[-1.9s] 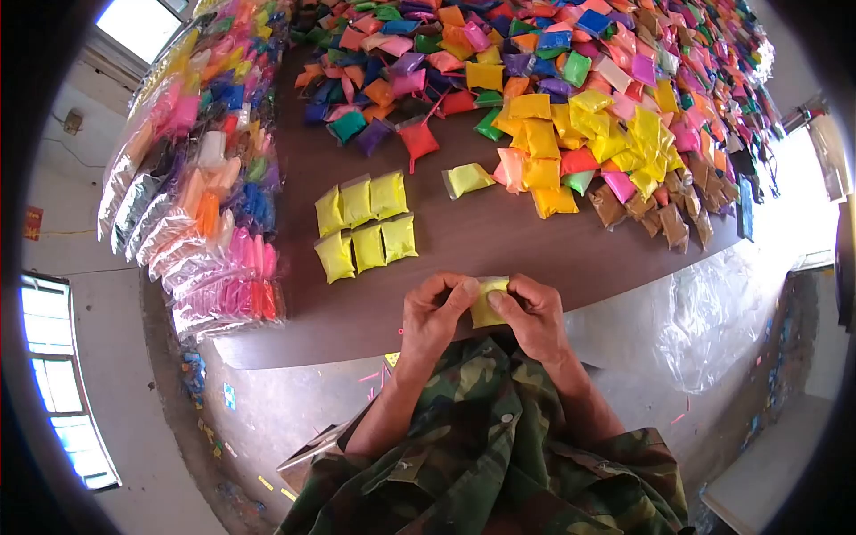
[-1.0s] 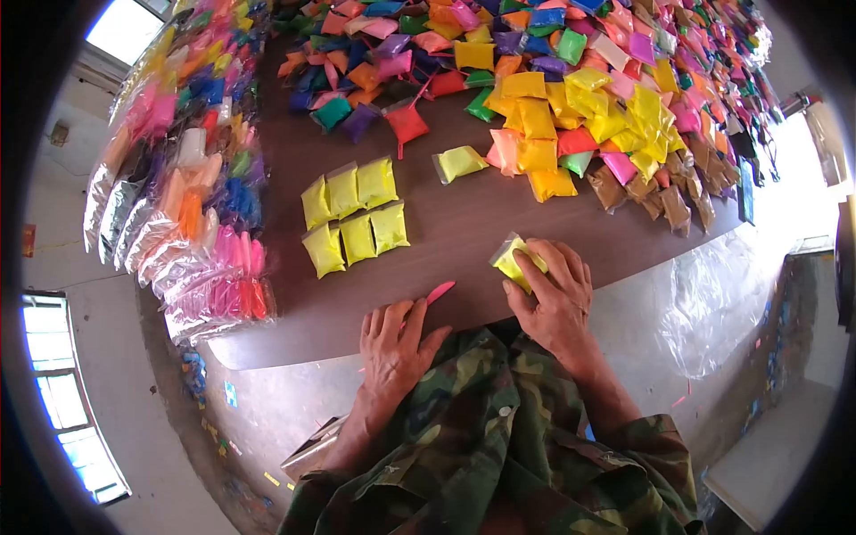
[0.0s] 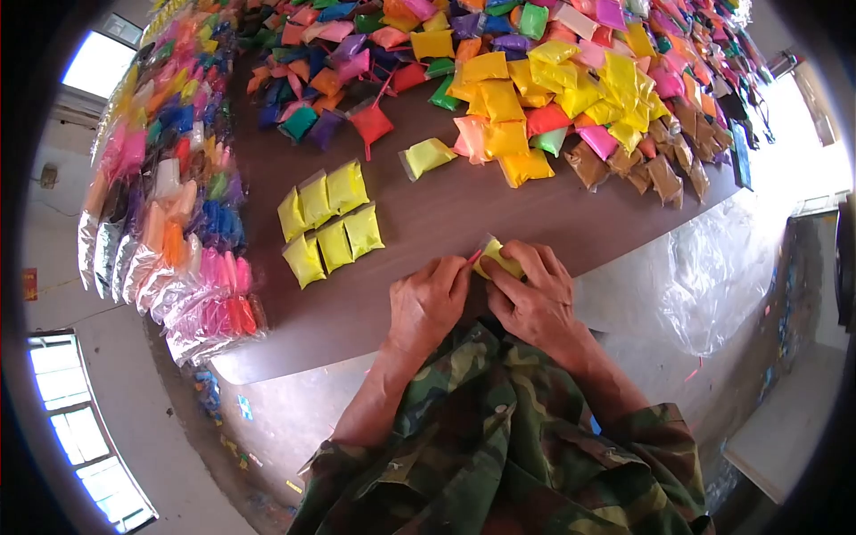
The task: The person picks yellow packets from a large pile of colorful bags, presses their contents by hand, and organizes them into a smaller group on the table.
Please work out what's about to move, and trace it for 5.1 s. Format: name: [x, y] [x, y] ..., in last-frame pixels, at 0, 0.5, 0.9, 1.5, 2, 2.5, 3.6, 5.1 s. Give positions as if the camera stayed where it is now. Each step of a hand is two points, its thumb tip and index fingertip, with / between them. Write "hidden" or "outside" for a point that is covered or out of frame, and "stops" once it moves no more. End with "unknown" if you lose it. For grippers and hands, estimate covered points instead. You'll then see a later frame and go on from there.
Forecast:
pink plastic knife tool: [473, 258] [489, 236] [487, 244] [499, 240] [480, 227] [480, 260] [456, 256] hidden
left hand: [465, 266]/[457, 271] [482, 241]/[469, 249] [474, 251]/[468, 253] [490, 246]/[477, 249] [477, 237]/[467, 241] [472, 263]/[463, 267] [454, 267]/[446, 274] [462, 270]/[452, 280]
right hand: [498, 284]/[491, 265] [498, 284]/[491, 263] [497, 282]/[497, 264] [502, 296]/[503, 273] [505, 295]/[507, 277] [502, 286]/[502, 276] [507, 283]/[505, 268] [497, 282]/[498, 268]

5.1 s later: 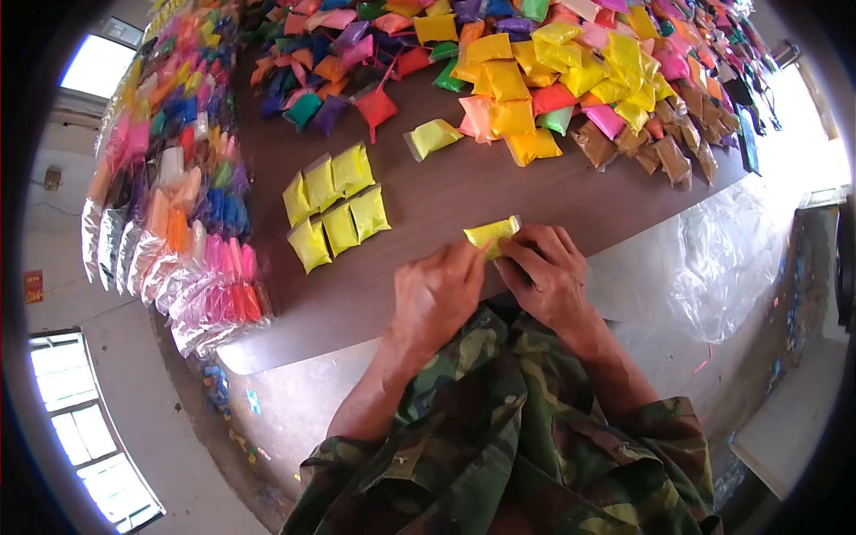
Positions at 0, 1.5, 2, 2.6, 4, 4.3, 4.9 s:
yellow packet: [491, 235] [468, 234] [468, 244] [484, 242] [302, 237] [304, 237] [308, 246]
pink plastic knife tool: hidden [414, 261] [415, 272] hidden [407, 290] stops
left hand: [470, 250]/[460, 259] [402, 273]/[397, 278] [410, 285]/[401, 283] [455, 278]/[445, 257] [351, 245]/[322, 238] [354, 248]/[328, 236] [440, 155]/[436, 129]
right hand: [506, 262]/[507, 247] [467, 286]/[470, 237] [481, 278]/[475, 234] [503, 264]/[506, 234] [515, 259]/[516, 242] unknown

